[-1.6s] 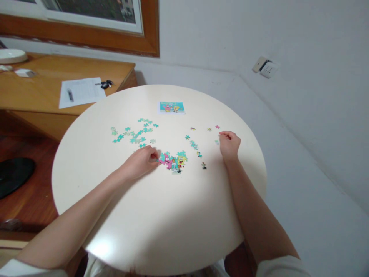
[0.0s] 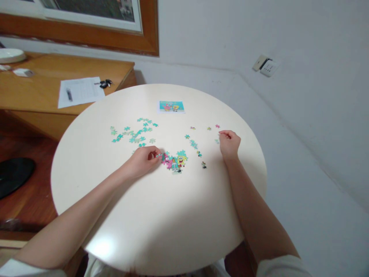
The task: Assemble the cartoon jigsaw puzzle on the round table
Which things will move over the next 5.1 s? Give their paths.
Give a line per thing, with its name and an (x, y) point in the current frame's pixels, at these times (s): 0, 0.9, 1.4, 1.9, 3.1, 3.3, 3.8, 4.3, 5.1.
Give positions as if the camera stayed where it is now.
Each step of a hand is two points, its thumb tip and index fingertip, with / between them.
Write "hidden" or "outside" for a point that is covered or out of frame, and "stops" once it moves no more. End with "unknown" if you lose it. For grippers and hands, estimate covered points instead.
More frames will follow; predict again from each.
teal puzzle piece: (160, 155) (169, 161) (156, 148) (152, 144) (164, 155) hidden hidden hidden (163, 155)
left hand: (162, 157)/(159, 160) (169, 164)/(172, 169) (160, 148)/(156, 156) (156, 145)/(154, 148) (167, 156)/(171, 150) (173, 173)/(173, 147) (172, 176)/(174, 149) (171, 173)/(174, 150) (161, 156)/(163, 157)
right hand: (223, 136)/(218, 133) (223, 136)/(218, 133) (192, 144)/(190, 141) (184, 156)/(182, 148) (197, 140)/(193, 139) (203, 140)/(200, 141) (202, 141)/(200, 142) (203, 142)/(201, 141) (201, 140)/(198, 141)

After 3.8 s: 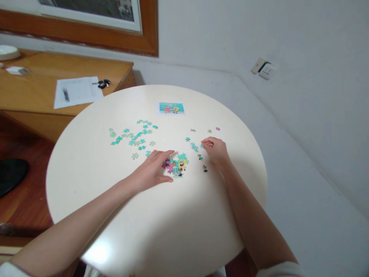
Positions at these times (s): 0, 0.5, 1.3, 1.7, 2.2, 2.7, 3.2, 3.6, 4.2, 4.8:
left hand: (173, 180)/(175, 152) (172, 177)/(174, 154) (161, 160)/(163, 160) (156, 162)/(157, 166) (159, 164)/(159, 168) (159, 163)/(159, 169) (159, 163)/(159, 169) (156, 157)/(156, 162) (155, 156)/(156, 161) (165, 159)/(168, 156)
right hand: (203, 144)/(201, 145) (203, 145)/(201, 143) (201, 143)/(198, 143) (191, 154)/(190, 156) (192, 160)/(191, 163) (191, 159)/(190, 163) (191, 160)/(190, 164) (206, 143)/(205, 144) (200, 149)/(204, 149) (183, 154)/(185, 152)

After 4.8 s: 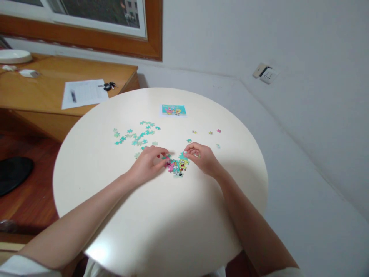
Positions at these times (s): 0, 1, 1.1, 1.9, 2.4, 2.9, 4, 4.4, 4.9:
teal puzzle piece: (168, 156) (162, 161) stops
left hand: (167, 159)/(169, 156) (162, 163)/(164, 163) (161, 165)/(162, 164) (162, 165)/(162, 165) (163, 164)/(164, 169) (163, 165)/(162, 169) (161, 163)/(162, 169) stops
right hand: (185, 154)/(186, 153) (175, 163)/(175, 154) (176, 163)/(174, 154) (174, 164)/(171, 159) (174, 164)/(171, 160) stops

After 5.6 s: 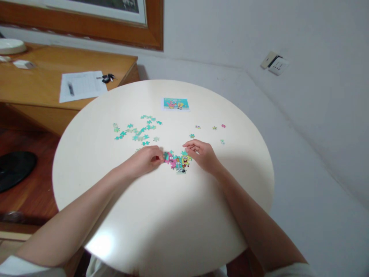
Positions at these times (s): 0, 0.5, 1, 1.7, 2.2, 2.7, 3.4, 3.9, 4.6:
left hand: (162, 159)/(162, 165) (157, 148)/(159, 150) (141, 136)/(136, 137) (107, 123)/(100, 126) (117, 125)/(112, 130) (125, 124)/(119, 127) (130, 129)/(127, 129) (134, 131)/(131, 130) (139, 135)/(139, 134)
right hand: (186, 150)/(183, 149) (196, 145)/(192, 144) (196, 146)/(191, 145) (196, 145)/(192, 145) (210, 136)/(206, 135) (225, 133)/(221, 131) (227, 134)/(225, 129) (240, 133)/(241, 129) (220, 139)/(218, 132)

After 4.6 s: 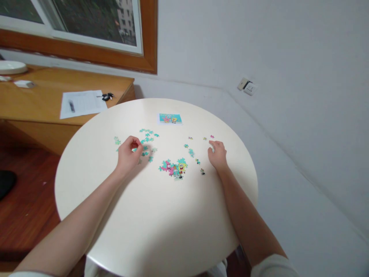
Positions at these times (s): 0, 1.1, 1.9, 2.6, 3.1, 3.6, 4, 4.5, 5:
pink puzzle piece: (212, 136) (212, 136) (212, 136) (212, 136) (212, 136) (212, 138) (212, 138) (205, 135) (171, 157)
left hand: (140, 146)/(140, 146) (135, 153)/(134, 144) (137, 163)/(142, 160) (140, 160)/(144, 157) (146, 142)/(144, 147) (144, 141)/(143, 146) (144, 141)/(143, 147) (153, 145)/(151, 150) (172, 159)/(171, 160)
right hand: (210, 148)/(208, 142) (206, 151)/(205, 144) (206, 157)/(206, 149) (212, 149)/(209, 142) (215, 139)/(214, 136) (213, 138)/(212, 138) (212, 138)/(212, 137) (203, 136)/(204, 135) (169, 157)/(174, 158)

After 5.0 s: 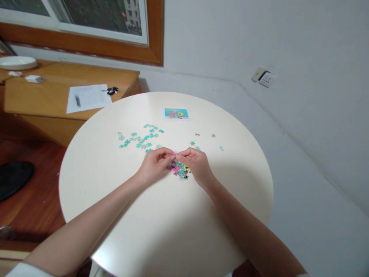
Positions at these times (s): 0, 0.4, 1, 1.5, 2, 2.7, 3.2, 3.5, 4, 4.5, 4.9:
pink puzzle piece: (176, 156) (176, 158) (171, 168) stops
left hand: (177, 157)/(176, 158) (178, 158)/(175, 159) (171, 168)/(170, 172) (170, 170)/(170, 174) (171, 170)/(170, 174) (170, 170)/(170, 174) (171, 171)/(169, 158) (172, 174)/(172, 158) (173, 173)/(171, 159) (167, 175)/(168, 164) (168, 174)/(168, 165)
right hand: (174, 156)/(179, 157) (174, 160)/(177, 157) (179, 160)/(176, 161) (179, 161)/(176, 161) (178, 170)/(177, 170) (178, 170)/(177, 172) (182, 164)/(180, 165) (182, 163)/(181, 164) (184, 162)/(182, 163) stops

